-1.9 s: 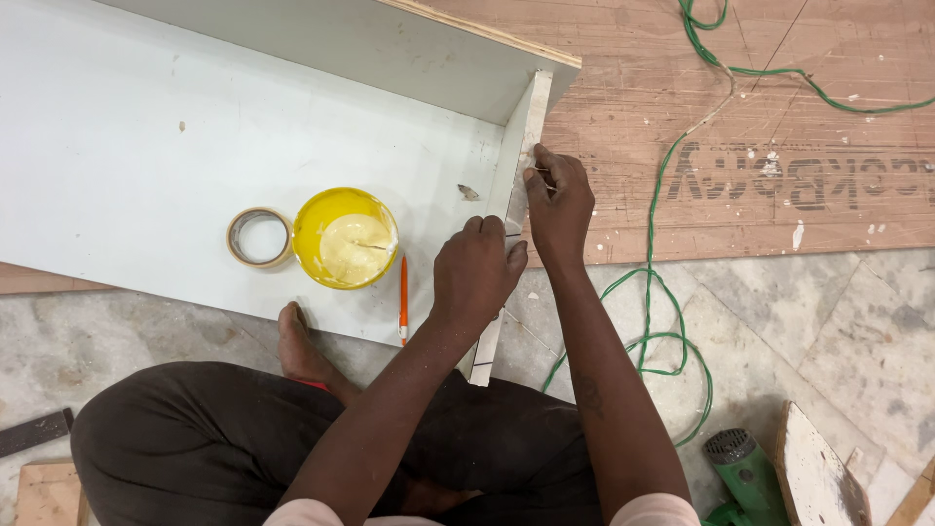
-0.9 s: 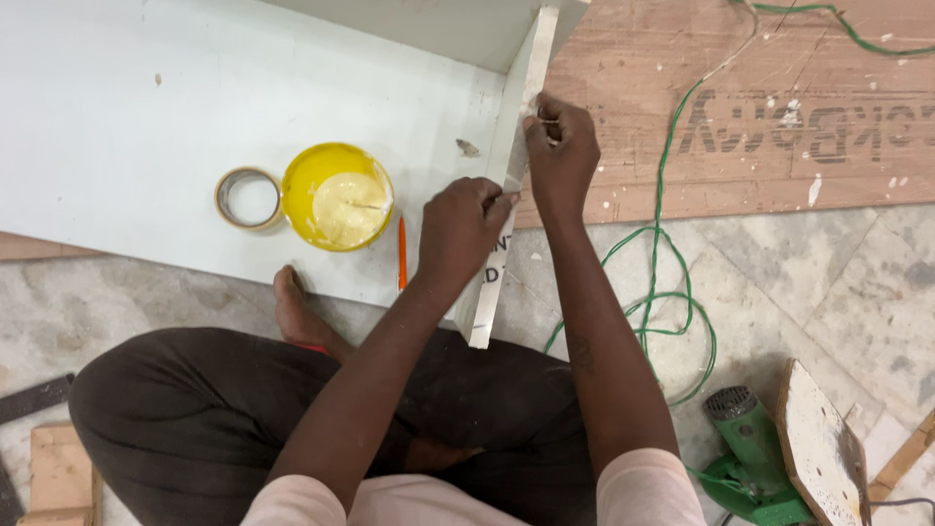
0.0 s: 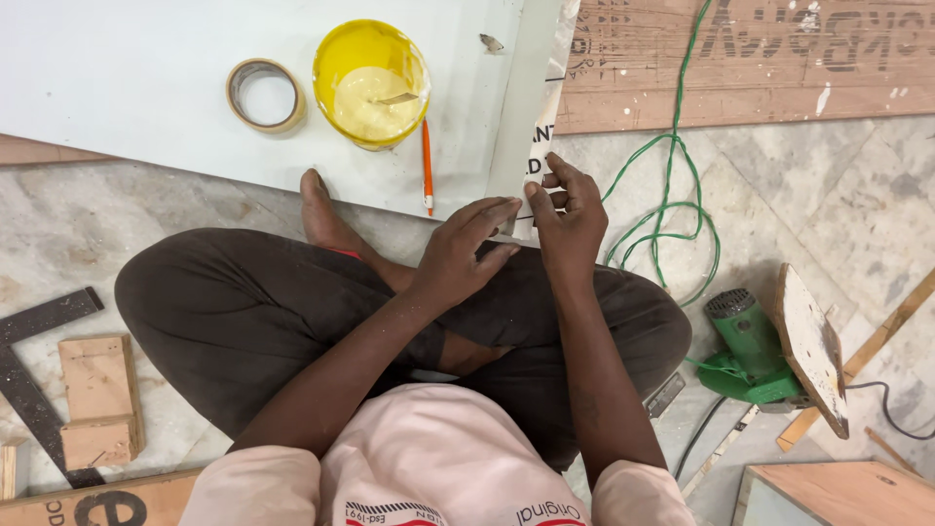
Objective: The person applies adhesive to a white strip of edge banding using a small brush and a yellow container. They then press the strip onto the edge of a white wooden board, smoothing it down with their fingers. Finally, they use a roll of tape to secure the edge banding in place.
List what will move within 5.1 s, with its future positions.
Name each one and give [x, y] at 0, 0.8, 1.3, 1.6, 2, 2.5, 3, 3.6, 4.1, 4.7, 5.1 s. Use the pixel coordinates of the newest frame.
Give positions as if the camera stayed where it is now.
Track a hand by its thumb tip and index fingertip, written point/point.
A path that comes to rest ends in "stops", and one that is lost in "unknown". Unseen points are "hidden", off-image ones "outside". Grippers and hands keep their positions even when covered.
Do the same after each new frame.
white edge banding strip: [555, 73] [565, 61] [571, 61] [570, 67] [571, 70] [569, 66] [567, 86] [571, 88] [566, 86] [569, 85] [567, 101]
left hand: [515, 250]/[517, 203] [517, 231]/[512, 184] [559, 129]/[536, 77] [561, 130]/[540, 74] [559, 133]/[543, 76] [559, 127]/[545, 68] [559, 136]/[545, 76] [561, 136]/[545, 74] [558, 133]/[540, 72] [559, 130]/[549, 73] [547, 82]/[539, 43]
right hand: [529, 186]/[549, 155] [563, 169]/[577, 146] [561, 83]/[587, 66] [574, 29]/[599, 25] outside outside outside outside outside outside outside

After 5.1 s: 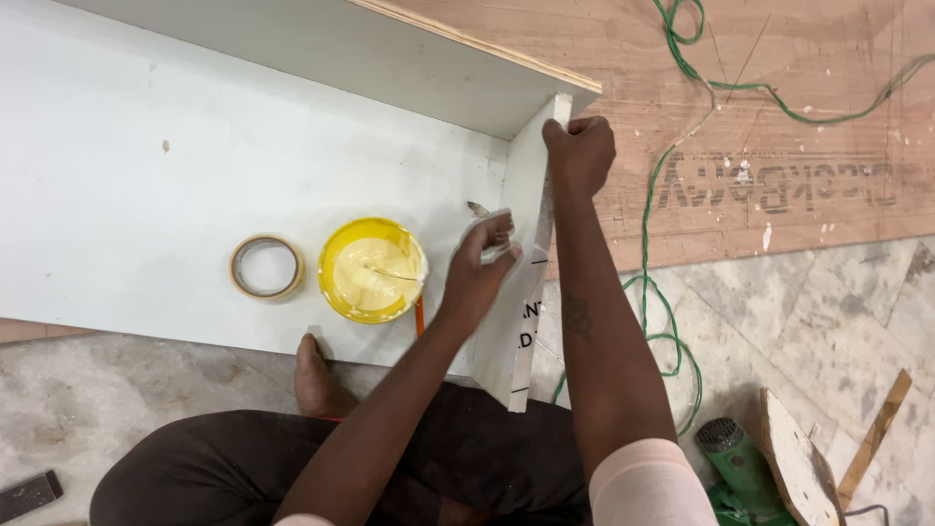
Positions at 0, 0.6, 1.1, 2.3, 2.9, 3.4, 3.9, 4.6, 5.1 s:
white edge banding strip: [541, 251] [522, 250] [521, 250] [459, 244] [459, 244] [459, 244] [455, 232] [462, 239] [462, 245]
left hand: [523, 251]/[511, 213] [526, 110]/[538, 93] [515, 134]/[514, 115] [531, 191]/[539, 174] [520, 185]/[526, 157] [480, 125]/[461, 85] [494, 106]/[476, 54] [499, 110]/[483, 60] [497, 107]/[475, 62]
right hand: [549, 125]/[570, 132] [533, 121]/[553, 133] [534, 119]/[551, 130] [555, 200]/[551, 163] [542, 198]/[549, 159] [502, 174]/[503, 132] [500, 150]/[508, 99] [493, 164]/[503, 105] [532, 142]/[561, 107]

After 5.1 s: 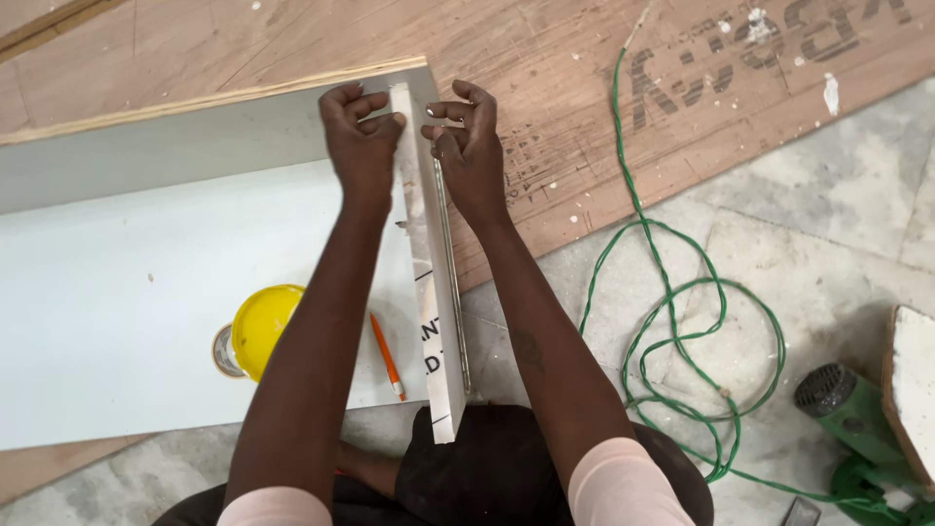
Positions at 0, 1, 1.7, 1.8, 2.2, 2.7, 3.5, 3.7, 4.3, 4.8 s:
white edge banding strip: [421, 263] [428, 262] [428, 265] [428, 262] [427, 264] [425, 265] [425, 269] [427, 268] [409, 297] [409, 297]
left hand: [399, 119]/[358, 88] [409, 84]/[363, 92] [388, 92]/[367, 91] [396, 110]/[371, 96] [404, 123]/[374, 93] [407, 125]/[380, 91] [411, 121]/[379, 87] [413, 121]/[383, 88] [368, 220]/[337, 187] [342, 476]/[343, 424]
right hand: [445, 135]/[461, 85] [421, 147]/[456, 79] [418, 146]/[455, 76] [419, 146]/[453, 77] [425, 146]/[453, 78] [420, 146]/[454, 85] [423, 141]/[458, 85] [425, 141]/[463, 82] [501, 181]/[519, 139] [371, 424]/[375, 421]

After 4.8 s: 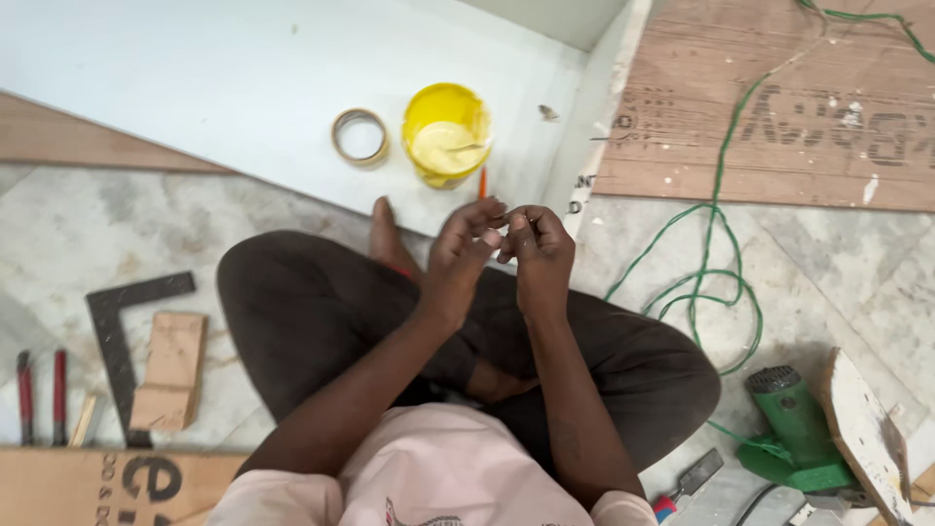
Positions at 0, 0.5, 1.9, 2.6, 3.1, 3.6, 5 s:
left hand: [491, 233]/[494, 203] [504, 378]/[511, 315] [576, 443]/[592, 347] [619, 439]/[636, 367] [642, 393]/[649, 315] [675, 317]/[679, 265] [662, 392]/[692, 335]
right hand: [518, 213]/[510, 218] [588, 261]/[562, 192] [698, 374]/[698, 265] [752, 391]/[743, 290] [735, 387]/[717, 284] [697, 350]/[661, 285] [729, 382]/[728, 302]

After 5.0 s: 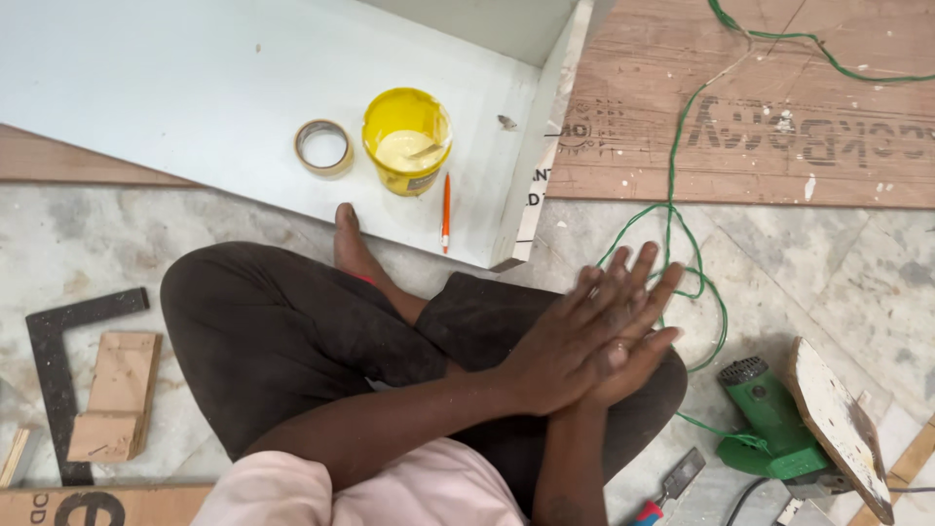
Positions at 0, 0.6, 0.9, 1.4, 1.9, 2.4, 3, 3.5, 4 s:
roll of masking tape: [323, 148] [323, 148] [323, 148] [329, 139] [314, 142] [314, 168] [364, 170] [381, 213] [408, 193]
torn piece of masking tape: hidden hidden hidden hidden hidden hidden [437, 193] [435, 208] [431, 216]
left hand: [619, 354]/[641, 292] [378, 132]/[372, 131] [296, 77]/[291, 78] [337, 160]/[334, 151] [331, 174]/[324, 164] [348, 213]/[339, 182] [398, 213]/[397, 181] [404, 204]/[401, 216] [409, 213]/[404, 205]
right hand: [676, 332]/[672, 265] [598, 187]/[609, 183] [541, 133]/[551, 137] [421, 158]/[428, 152] [383, 178]/[380, 148] [371, 182]/[378, 178] [435, 193]/[455, 191] [474, 194]/[492, 205] [434, 222]/[454, 235]

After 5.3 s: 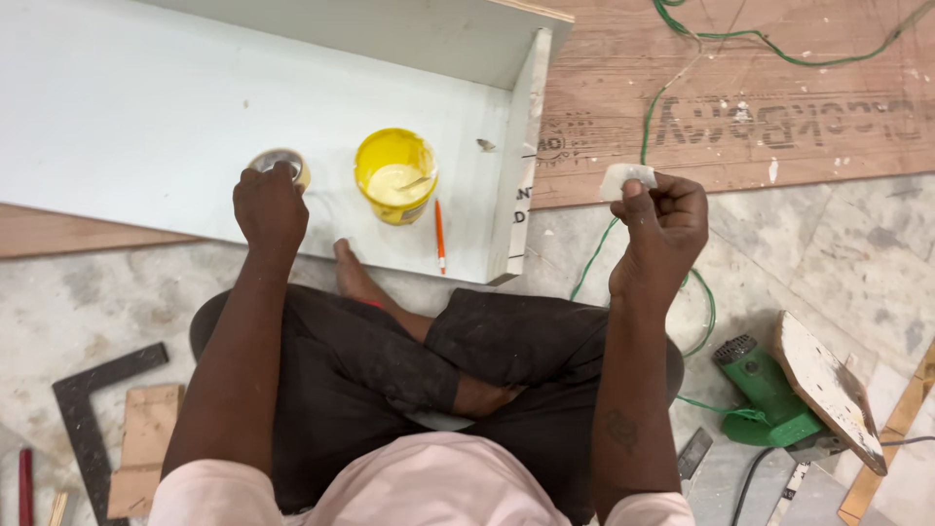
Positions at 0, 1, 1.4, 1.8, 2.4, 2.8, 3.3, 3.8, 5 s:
white edge banding strip: [529, 150] [511, 173] [509, 172] [517, 163] [532, 146] [528, 142] [524, 158] [519, 164] [513, 185]
roll of masking tape: [279, 169] [308, 172] stops
torn piece of masking tape: [625, 180] [609, 155] [605, 160] [620, 158] [552, 73] [540, 61] [520, 65] [517, 70] [510, 78]
left hand: [301, 183]/[290, 172] [538, 74]/[516, 63] [536, 72]/[517, 65] [540, 60]/[519, 60] [541, 69]/[537, 47] [547, 80]/[536, 46] [551, 80]/[531, 56] [528, 68]/[526, 50] [511, 70]/[500, 57]
right hand: [634, 182]/[651, 183] [616, 167]/[621, 162] [613, 172]/[616, 166] [626, 168]/[632, 159] [558, 78]/[557, 80] [549, 63]/[546, 79] [544, 68]/[541, 82] [547, 71]/[538, 83] [529, 91]/[521, 95]

